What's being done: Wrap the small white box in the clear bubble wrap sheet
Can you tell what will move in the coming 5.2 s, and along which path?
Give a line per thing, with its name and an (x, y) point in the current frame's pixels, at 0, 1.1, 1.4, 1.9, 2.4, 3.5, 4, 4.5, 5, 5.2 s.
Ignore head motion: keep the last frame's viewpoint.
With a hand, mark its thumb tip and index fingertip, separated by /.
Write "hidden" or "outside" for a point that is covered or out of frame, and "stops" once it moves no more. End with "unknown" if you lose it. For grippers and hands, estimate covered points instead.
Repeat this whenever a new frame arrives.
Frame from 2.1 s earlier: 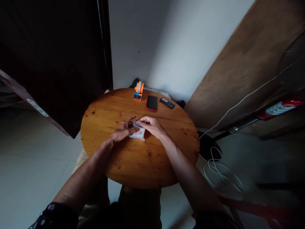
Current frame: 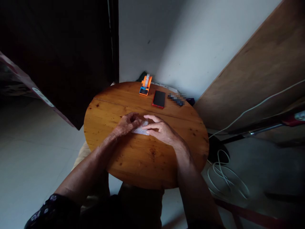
clear bubble wrap sheet: (141, 128) (142, 127) (143, 125) (144, 125) (144, 125) (144, 125) (144, 126) (144, 126) (146, 126) (147, 126)
left hand: (141, 121)/(139, 115) (142, 122)/(139, 114) (138, 118)/(137, 111) (136, 119)/(136, 112) (139, 121)/(139, 115) (141, 122)/(140, 115) (143, 122)/(141, 115) (145, 123)/(141, 114) (146, 127)/(142, 114) (146, 129)/(143, 114)
right hand: (147, 130)/(141, 129) (146, 130)/(142, 117) (147, 128)/(145, 115) (153, 124)/(149, 115) (150, 129)/(147, 123) (153, 120)/(150, 121) (150, 121)/(146, 122) (151, 118)/(148, 120) (153, 116)/(151, 117) (156, 114)/(153, 116)

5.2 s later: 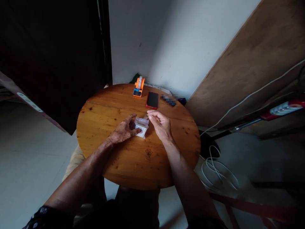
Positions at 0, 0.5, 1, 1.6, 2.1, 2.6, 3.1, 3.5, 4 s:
left hand: (141, 130)/(137, 115) (141, 130)/(137, 113) (143, 135)/(139, 114) (141, 137)/(142, 120) (143, 138)/(143, 124) (132, 123)/(132, 120) (136, 126)/(137, 128) (132, 121)/(132, 122) (133, 120)/(132, 122)
right hand: (149, 115)/(147, 117) (144, 120)/(146, 112) (151, 115)/(151, 113) (148, 122)/(149, 115) (153, 113)/(154, 110) (146, 119)/(147, 121) (148, 121)/(147, 121) (154, 119)/(153, 120) (155, 116)/(157, 122)

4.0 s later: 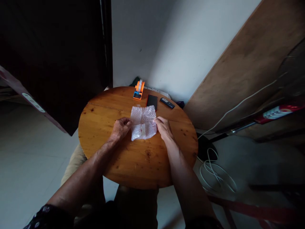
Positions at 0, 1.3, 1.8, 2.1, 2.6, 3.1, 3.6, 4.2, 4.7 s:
small white box with red logo: (140, 130) (140, 130) (140, 130) (140, 130) (140, 128) (170, 124) stops
clear bubble wrap sheet: (143, 123) (141, 122) (141, 124) (135, 128) (139, 132) stops
left hand: (133, 121)/(133, 123) (136, 126)/(135, 116) (138, 135)/(138, 135) (132, 169)/(127, 171) (138, 144)/(134, 123) (143, 150)/(138, 131) (142, 150)/(138, 131) (137, 133)/(134, 120) (138, 133)/(132, 120)
right hand: (154, 118)/(156, 123) (157, 119)/(156, 115) (153, 115)/(148, 118) (147, 126)/(145, 126) (140, 134)/(138, 127) (169, 126)/(171, 119) (142, 128)/(141, 121) (144, 125)/(146, 119) (145, 124)/(148, 119)

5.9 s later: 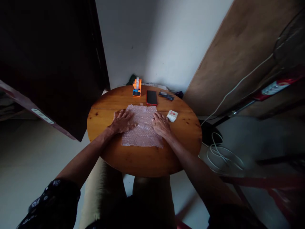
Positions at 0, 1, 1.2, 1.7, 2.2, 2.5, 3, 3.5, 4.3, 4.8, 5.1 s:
small white box with red logo: (172, 116) (172, 116) (172, 116) (172, 116) (174, 117) (151, 119) (144, 125) (148, 129) stops
left hand: (136, 124)/(133, 114) (135, 124)/(133, 112) (135, 125)/(132, 112) (151, 145)/(152, 130) (145, 140)/(145, 126) (139, 140)/(135, 122) (138, 141)/(135, 122) (136, 149)/(138, 133) (139, 136)/(142, 133) (143, 128)/(140, 128) (147, 129)/(139, 130)
right hand: (153, 119)/(153, 114) (154, 119)/(155, 114) (154, 119)/(155, 114) (155, 118)/(152, 115) (174, 119)/(174, 114) (153, 124)/(152, 114) (147, 129)/(143, 119) (153, 142)/(150, 141) (154, 135)/(154, 140) (151, 126)/(153, 130) (152, 128)/(154, 132)

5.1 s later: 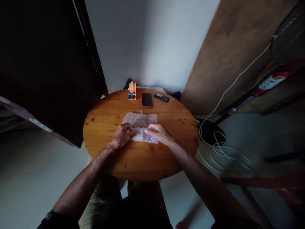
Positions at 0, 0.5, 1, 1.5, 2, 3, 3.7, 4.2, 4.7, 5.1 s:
left hand: (140, 132)/(133, 133) (136, 131)/(134, 131) (124, 130)/(126, 125) (121, 131)/(117, 128) (129, 131)/(128, 130) (137, 134)/(139, 134) (138, 134)/(140, 136) (138, 134)/(141, 126) (140, 133)/(138, 129) (138, 135)/(139, 128)
right hand: (145, 130)/(148, 134) (141, 139)/(137, 137) (135, 138)/(133, 136) (136, 136)/(132, 134) (134, 136)/(131, 129) (150, 134)/(155, 124) (148, 130)/(147, 122) (141, 128)/(142, 119) (144, 133)/(137, 120) (150, 122)/(149, 118)

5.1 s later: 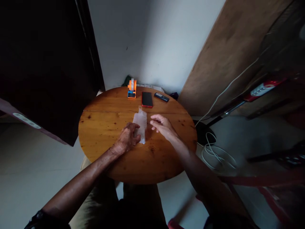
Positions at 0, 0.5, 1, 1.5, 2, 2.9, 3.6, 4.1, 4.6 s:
clear bubble wrap sheet: (140, 127) (141, 124) (141, 123) (139, 133) (137, 136) (140, 126) (140, 127) (138, 128) (135, 127)
left hand: (138, 136)/(139, 128) (138, 138)/(142, 130) (139, 136)/(143, 131) (134, 136)/(132, 123) (132, 138)/(138, 128) (142, 128)/(134, 113) (142, 128)/(137, 113) (140, 126)/(137, 115) (137, 125)/(135, 114)
right hand: (150, 122)/(149, 118) (141, 119)/(143, 117) (141, 119)/(140, 117) (143, 134)/(138, 133) (146, 137)/(135, 132) (142, 120)/(141, 119) (142, 119)/(140, 123) (141, 122)/(136, 124) (139, 127)/(136, 127)

